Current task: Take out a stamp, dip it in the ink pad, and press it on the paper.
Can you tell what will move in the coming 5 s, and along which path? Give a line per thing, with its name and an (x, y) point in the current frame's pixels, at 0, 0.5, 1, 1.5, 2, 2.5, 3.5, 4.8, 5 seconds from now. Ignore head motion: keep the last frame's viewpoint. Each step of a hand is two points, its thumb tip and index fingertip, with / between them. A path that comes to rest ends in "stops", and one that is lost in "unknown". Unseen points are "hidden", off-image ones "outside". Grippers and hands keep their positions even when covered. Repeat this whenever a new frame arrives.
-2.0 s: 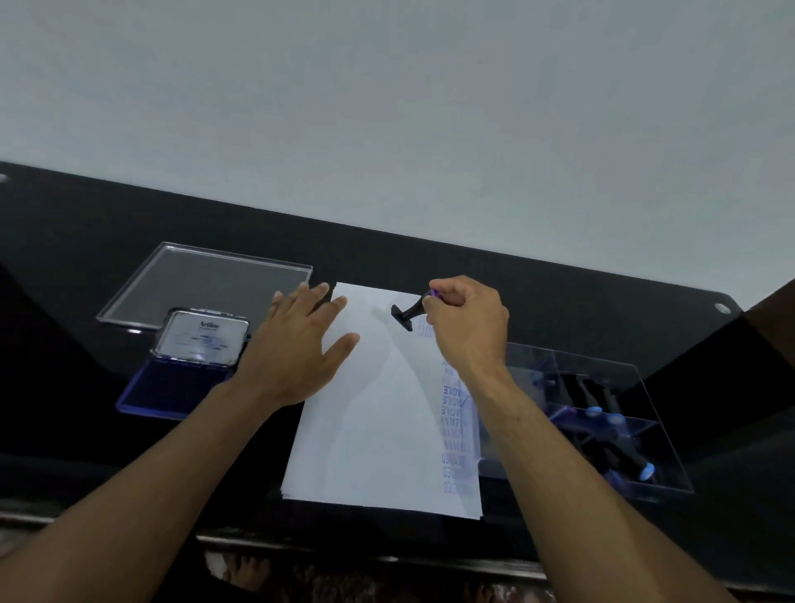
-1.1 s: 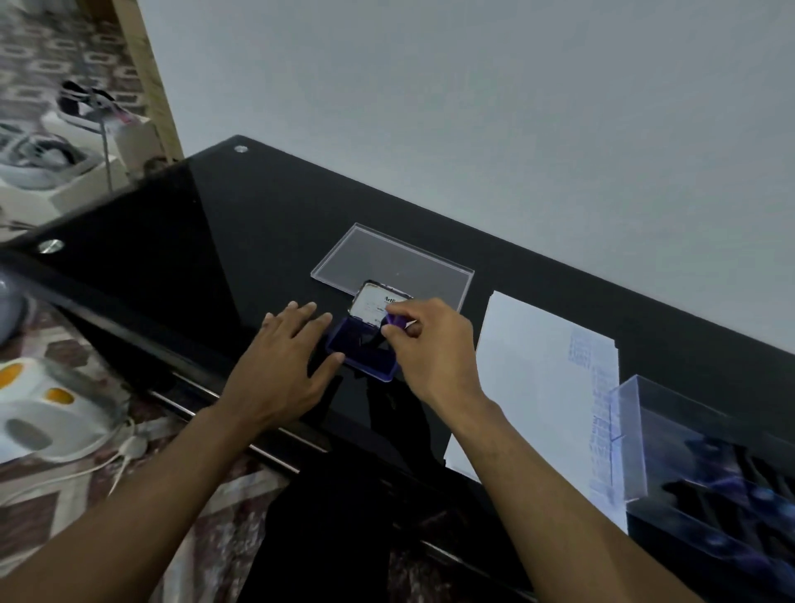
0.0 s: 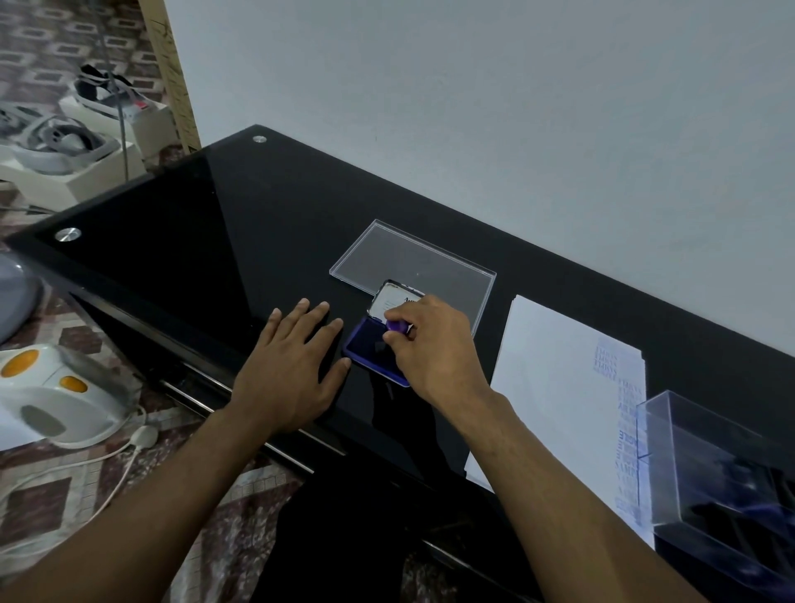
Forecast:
black stamp with purple cap: (393, 332) (393, 332) (393, 332) (441, 330) (584, 370) (658, 372) (628, 367) stops
left hand: (349, 357)/(338, 318) (348, 356)/(337, 319) (348, 357)/(337, 319) (383, 351)/(372, 304) (517, 368)/(511, 321) (585, 377)/(570, 336) (576, 369)/(561, 337) stops
right hand: (390, 327)/(386, 312) (387, 330)/(385, 311) (391, 328)/(387, 312) (441, 323)/(443, 298) (591, 361)/(592, 346) (664, 366)/(663, 355) (632, 355)/(634, 343) (624, 357)/(626, 346) (623, 358)/(626, 349)

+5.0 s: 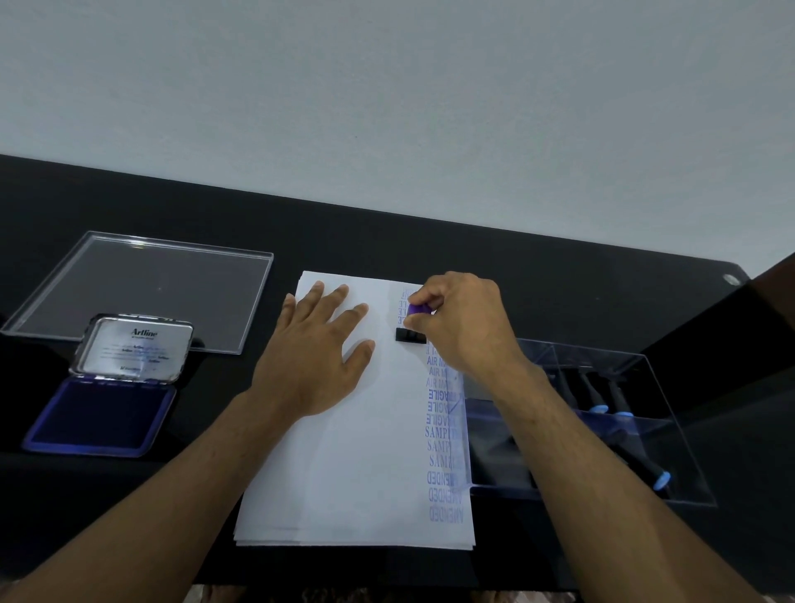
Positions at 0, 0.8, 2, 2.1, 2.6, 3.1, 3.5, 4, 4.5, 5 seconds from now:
black stamp with purple cap: (415, 321) (414, 322) (459, 310) (460, 309) (402, 314) (217, 353) (87, 387) (60, 402) stops
left hand: (371, 339)/(362, 303) (370, 340)/(362, 303) (369, 341)/(360, 304) (369, 342)/(361, 306) (335, 354)/(325, 309) (139, 417)/(130, 356) (44, 455)/(33, 387) (21, 460)/(20, 400) stops
right hand: (409, 313)/(412, 300) (409, 313)/(412, 298) (476, 296)/(479, 282) (476, 296)/(479, 282) (420, 298)/(423, 281) (221, 337)/(223, 314) (82, 374)/(83, 347) (46, 398)/(50, 374) (40, 403)/(41, 380) (35, 404)/(42, 384)

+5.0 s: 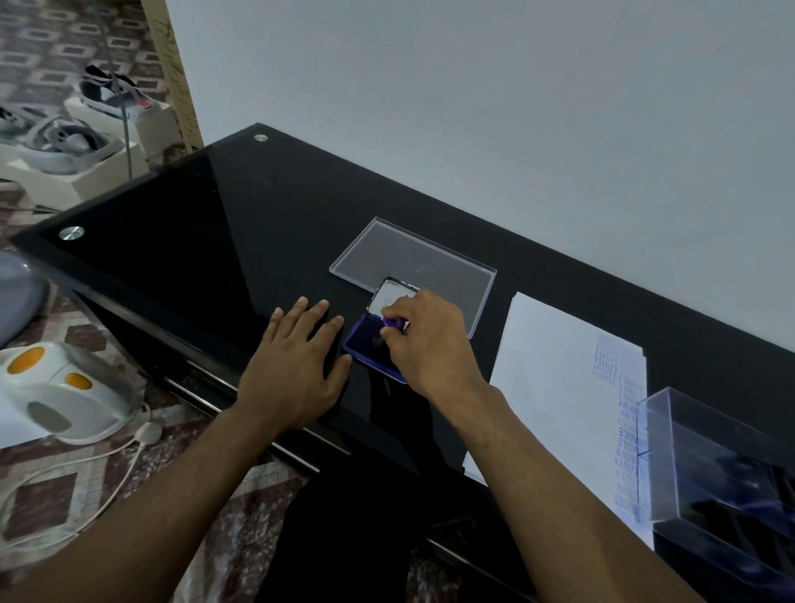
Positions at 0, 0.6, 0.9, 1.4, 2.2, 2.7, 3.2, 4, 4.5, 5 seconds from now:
black stamp with purple cap: (390, 328) (389, 328) (390, 328) (424, 323) (650, 377) (641, 372) (624, 373) (616, 374) stops
left hand: (350, 354)/(337, 317) (351, 354)/(338, 317) (350, 354)/(338, 318) (371, 346)/(358, 304) (576, 381)/(564, 340) (587, 370)/(575, 335) (577, 370)/(564, 337) stops
right hand: (386, 323)/(383, 312) (386, 323)/(384, 310) (388, 321)/(385, 309) (421, 320)/(427, 294) (659, 375)/(656, 359) (650, 365)/(651, 349) (635, 365)/(632, 355) (618, 365)/(621, 361) stops

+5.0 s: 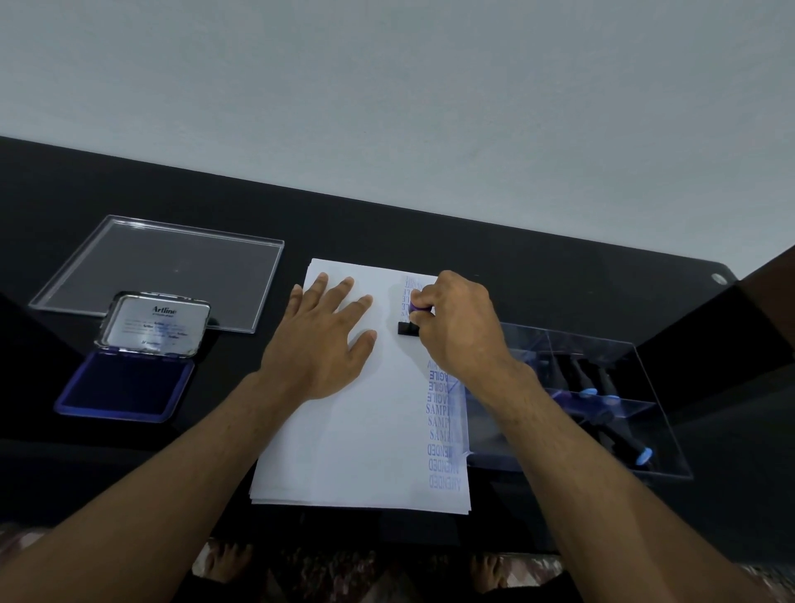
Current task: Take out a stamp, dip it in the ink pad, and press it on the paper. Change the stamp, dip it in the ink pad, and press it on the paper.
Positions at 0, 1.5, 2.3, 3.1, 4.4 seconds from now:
black stamp with purple cap: (414, 320) (450, 309) (526, 356) (518, 365) (524, 376)
black stamp with dark blue cap: hidden hidden (526, 433) (526, 433) (542, 421)
left hand: (372, 329)/(366, 294) (369, 331)/(365, 295) (451, 377)/(441, 337) (448, 380)/(438, 343) (449, 384)/(436, 346)
right hand: (412, 309)/(419, 302) (468, 300)/(476, 275) (542, 374)/(536, 352) (556, 398)/(544, 404) (543, 422)/(530, 415)

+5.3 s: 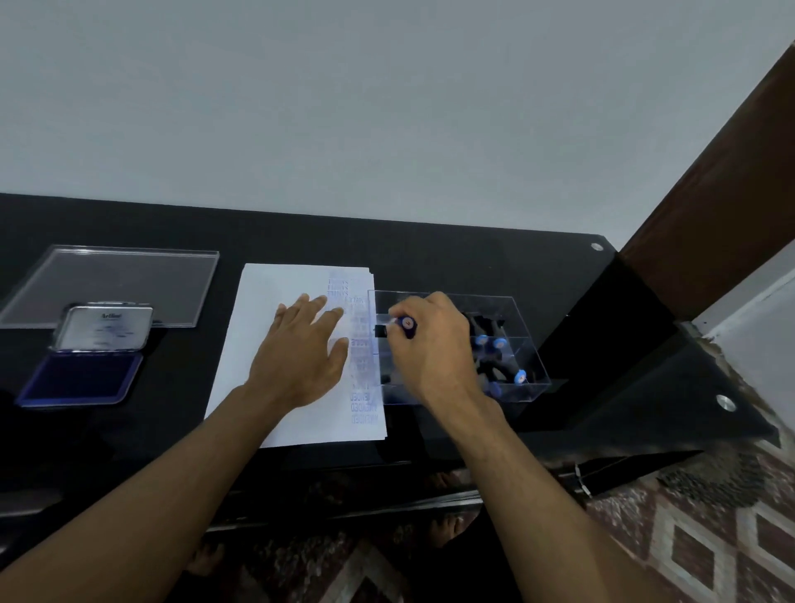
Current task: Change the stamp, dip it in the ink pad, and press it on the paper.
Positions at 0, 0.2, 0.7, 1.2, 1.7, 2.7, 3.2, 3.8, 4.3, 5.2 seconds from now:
black stamp with dark blue cap: (397, 327) (336, 328) (118, 355) (48, 356) (61, 360) (62, 361) (62, 362) (61, 359) (188, 333) (337, 304)
left hand: (348, 338)/(340, 305) (289, 343)/(281, 305) (58, 412)/(52, 371) (1, 418)/outside (14, 410)/(11, 376) (12, 409)/(7, 376) (14, 409)/(8, 378) (10, 409)/(5, 373) (129, 368)/(114, 332) (291, 326)/(285, 297)
right hand: (399, 318)/(391, 316) (334, 315)/(330, 304) (111, 356)/(100, 347) (35, 351)/(28, 337) (48, 355)/(53, 344) (45, 357)/(47, 351) (46, 357)/(49, 350) (49, 356)/(46, 340) (183, 329)/(177, 313) (344, 290)/(344, 302)

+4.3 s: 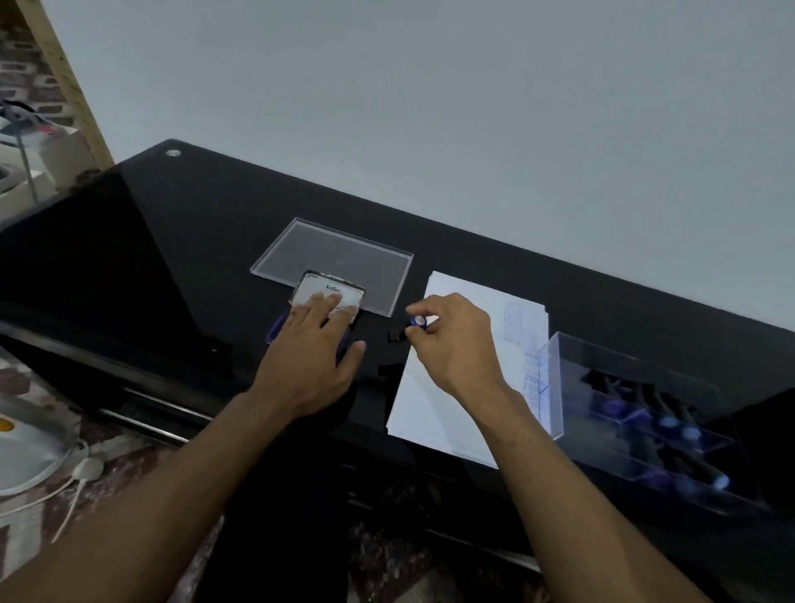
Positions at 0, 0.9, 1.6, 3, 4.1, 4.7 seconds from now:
black stamp with dark blue cap: (411, 327) (533, 338) (524, 335) (522, 336) (532, 326) (550, 325)
left hand: (361, 342)/(350, 306) (485, 345)/(476, 314) stops
right hand: (414, 324)/(410, 307) (547, 329)/(541, 339) (530, 324)/(525, 323) (527, 329)/(523, 326) (543, 318)/(542, 311) (569, 323)/(571, 312)

